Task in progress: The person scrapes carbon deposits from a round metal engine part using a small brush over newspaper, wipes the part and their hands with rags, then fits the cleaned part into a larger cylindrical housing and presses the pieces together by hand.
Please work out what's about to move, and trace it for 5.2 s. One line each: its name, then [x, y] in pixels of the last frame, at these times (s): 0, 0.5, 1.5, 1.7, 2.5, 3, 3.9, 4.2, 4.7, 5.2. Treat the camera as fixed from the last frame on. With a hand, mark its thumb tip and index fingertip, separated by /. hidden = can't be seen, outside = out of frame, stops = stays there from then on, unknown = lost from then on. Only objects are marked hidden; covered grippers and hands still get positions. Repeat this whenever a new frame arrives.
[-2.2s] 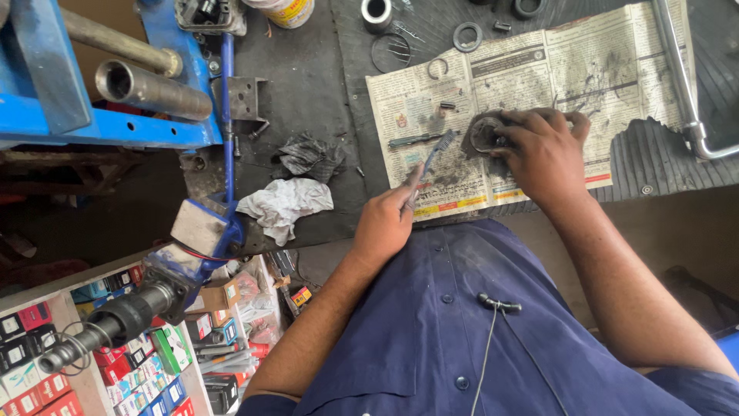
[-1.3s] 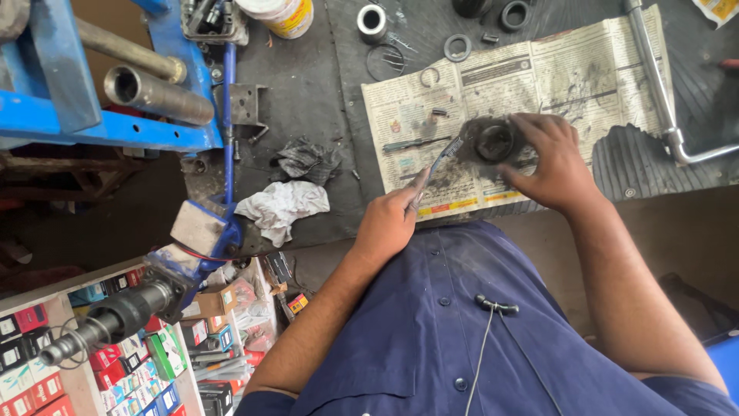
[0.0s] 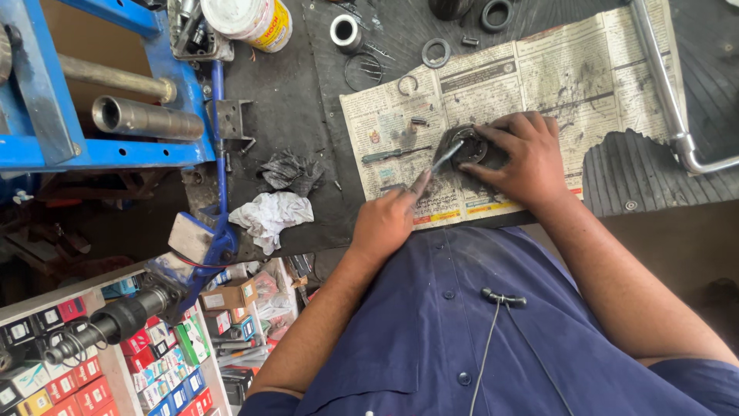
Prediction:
small blue toothbrush: [434, 169] [433, 172] [426, 172] [427, 179] [435, 186] [432, 184] [430, 180] [435, 184] [428, 173] [436, 181]
left hand: [412, 206]/[429, 171] [404, 211]/[426, 175] [404, 208]/[418, 175] [405, 210]/[420, 179] [407, 218]/[428, 186] [404, 217]/[426, 186] [403, 216]/[423, 184] [404, 216]/[429, 184] [404, 209]/[423, 174] [405, 211]/[432, 182]
right hand: [468, 168]/[481, 130] [467, 178]/[462, 132] [466, 177]/[462, 135] [465, 176]/[463, 135] [465, 181]/[472, 139] [459, 191]/[473, 127] [465, 176]/[470, 133] [467, 179]/[473, 137] stops

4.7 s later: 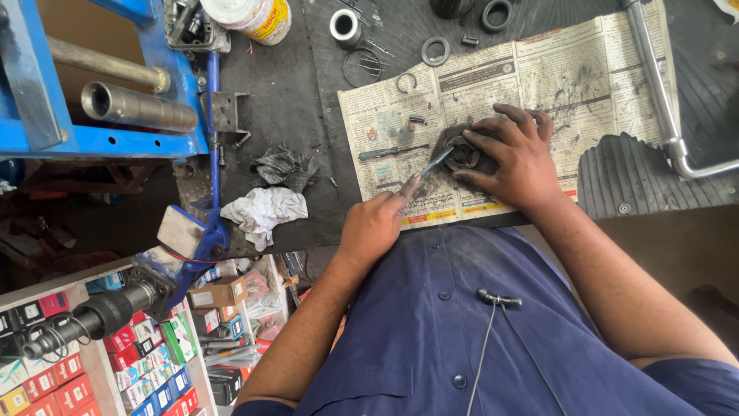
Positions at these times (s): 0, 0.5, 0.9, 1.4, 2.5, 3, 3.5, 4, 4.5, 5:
small blue toothbrush: [424, 172] [432, 181] [424, 177] [436, 178] [415, 161] [335, 59] [324, 16] stops
round metal ring part: [462, 155] [461, 155] [460, 154] [460, 155] [491, 136] [489, 138] [499, 133] [519, 112] [486, 181] [487, 218]
dark grey rag: [286, 166] [286, 166] [286, 166] [286, 166] [286, 166] [286, 166] [286, 166] [286, 166] [299, 173] [251, 203]
left hand: [399, 209]/[418, 174] [399, 210]/[427, 182] [386, 204]/[421, 181] [390, 205]/[414, 190] [395, 194]/[409, 158] [341, 80]/[329, 40] [318, 53]/[302, 13] [325, 174]/[314, 144] [330, 166]/[326, 155] [252, 153]/[265, 126]
right hand: [460, 180]/[469, 140] [464, 182]/[470, 138] [461, 180]/[470, 139] [464, 181]/[470, 140] [510, 126]/[513, 97] [511, 159]/[494, 127] [520, 146]/[501, 120] [529, 130]/[528, 97] [487, 200]/[501, 168] [487, 237]/[502, 213]

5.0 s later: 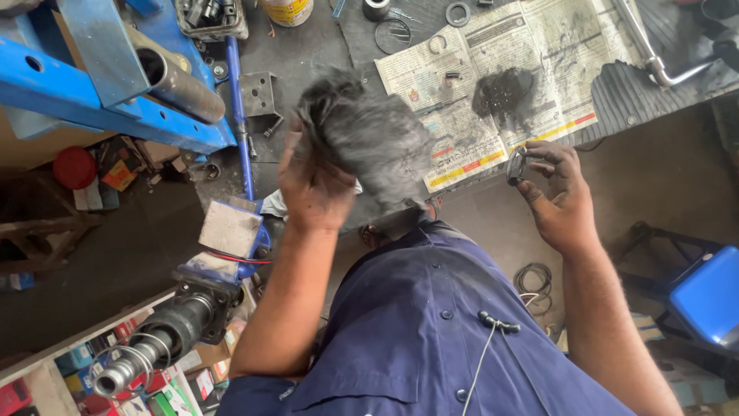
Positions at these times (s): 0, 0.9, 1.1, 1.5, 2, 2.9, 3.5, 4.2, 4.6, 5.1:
round metal ring part: [516, 165] [486, 153] [492, 141] [508, 125] [528, 120] [526, 121] [521, 134] [513, 161] [511, 165] [497, 169]
dark grey rag: [367, 139] [439, 150] [438, 131] [495, 91] [452, 159] [497, 162] [491, 165] [487, 176] [507, 175] [519, 166]
left hand: [300, 129]/[309, 99] [430, 178]/[416, 131] [410, 143]/[398, 109] [295, 191]/[358, 105] [389, 150]/[409, 129] [449, 166]/[440, 144] [434, 150]/[418, 136] [462, 168]/[457, 145] [474, 170]/[477, 148] [480, 178]/[476, 163]
right hand: [519, 184]/[531, 155] [494, 172]/[499, 138] [498, 161]/[505, 126] [517, 144]/[521, 108] [539, 138]/[539, 100] [535, 139]/[539, 103] [530, 153]/[532, 119] [522, 177]/[521, 141] [516, 177]/[511, 142] [521, 168]/[496, 155]

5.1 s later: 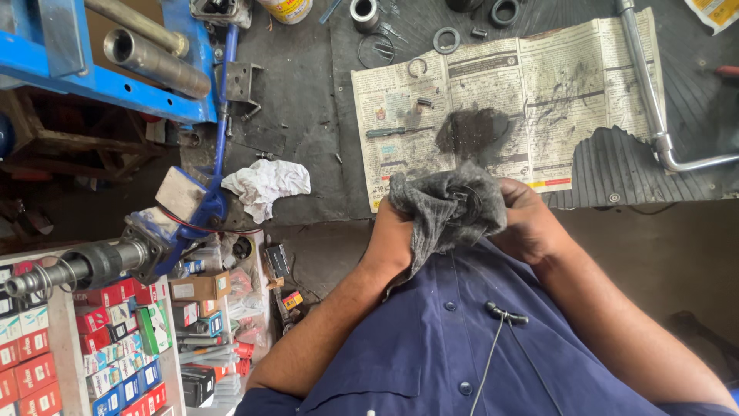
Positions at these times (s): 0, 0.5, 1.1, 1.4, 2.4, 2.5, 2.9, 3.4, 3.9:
round metal ring part: [464, 206] [461, 204] [446, 202] [459, 198] [459, 205] [464, 200] [446, 198] [425, 197] [405, 196]
dark grey rag: [448, 210] [447, 212] [430, 201] [433, 207] [445, 203] [458, 202] [438, 195] [415, 192] [391, 191]
left hand: [442, 210]/[444, 194] [449, 216]/[453, 214] [430, 184]/[434, 176] [428, 183]/[444, 173] [454, 199]/[454, 189] [453, 198]/[451, 179] [432, 195]/[427, 181] [384, 197]/[401, 164] [374, 181]/[378, 166]
right hand: [488, 212]/[471, 191] [486, 198]/[478, 204] [513, 217]/[495, 209] [481, 206]/[476, 192] [514, 181]/[503, 186] [521, 179]/[501, 176] [459, 206]/[453, 191] [431, 197]/[424, 189] [426, 186]/[419, 190]

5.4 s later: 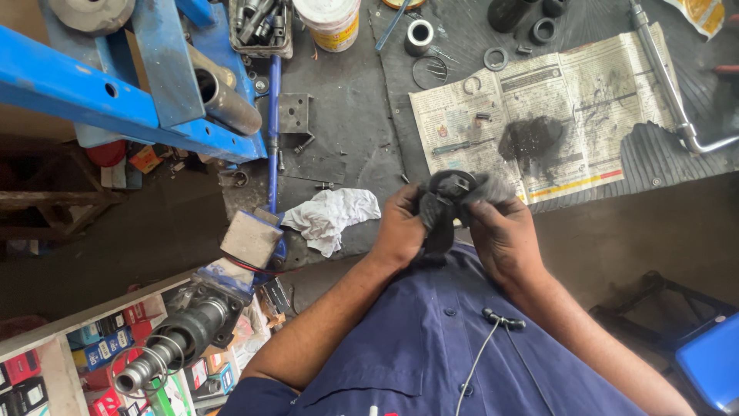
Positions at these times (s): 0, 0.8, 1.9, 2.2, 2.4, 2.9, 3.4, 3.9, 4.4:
round metal ring part: [451, 188] hidden [450, 204] [447, 198] [453, 202] [470, 205] [489, 209] [510, 212] hidden
dark grey rag: [450, 208] [472, 201] [451, 214] [458, 204] [460, 210] [476, 204] [493, 201] [499, 204] [527, 206]
left hand: [445, 203]/[449, 187] [466, 228]/[452, 195] [421, 204]/[430, 184] [426, 197]/[440, 186] [433, 201]/[447, 192] [451, 199]/[447, 184] [461, 199]/[462, 182] [476, 211]/[475, 217] [492, 215]/[492, 199]
right hand: [475, 205]/[474, 192] [482, 205]/[480, 193] [478, 213]/[471, 213] [489, 198]/[479, 198] [470, 216]/[468, 209] [479, 218]/[484, 205] [496, 212]/[499, 199] [534, 219]/[539, 213] [547, 176]/[524, 170]

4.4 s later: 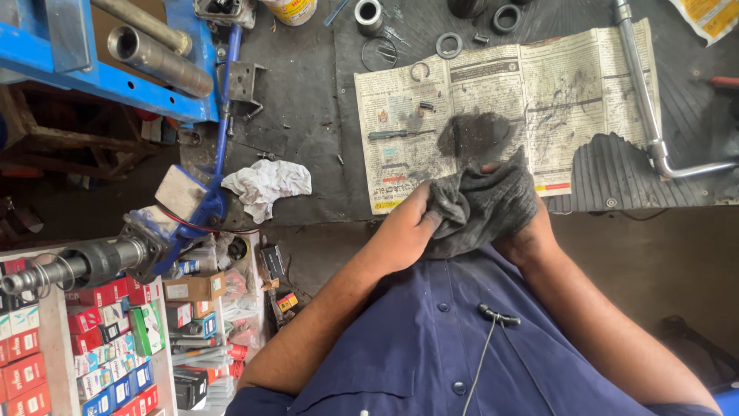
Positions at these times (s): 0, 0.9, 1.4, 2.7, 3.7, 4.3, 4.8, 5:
round metal ring part: hidden hidden hidden [470, 198] [411, 202] [409, 204] [375, 212] [373, 229]
dark grey rag: [480, 208] [471, 206] [470, 194] [482, 194] [504, 148] [479, 152] stops
white rag: [266, 185] [266, 185] [266, 185] [266, 185] [266, 185] [266, 185] [273, 185] [285, 215]
left hand: [440, 212]/[445, 195] [448, 197]/[454, 192] [447, 189]/[452, 177] [426, 179]/[424, 164] [402, 217]/[396, 221] [369, 218]/[368, 206] [307, 203]/[299, 194] [302, 205]/[299, 202]
right hand: [505, 180]/[488, 171] [473, 214]/[470, 192] [470, 201]/[468, 187] [480, 195]/[478, 187] [532, 153]/[531, 147] [430, 206]/[427, 209] [393, 215]/[392, 216] [390, 235]/[390, 232]

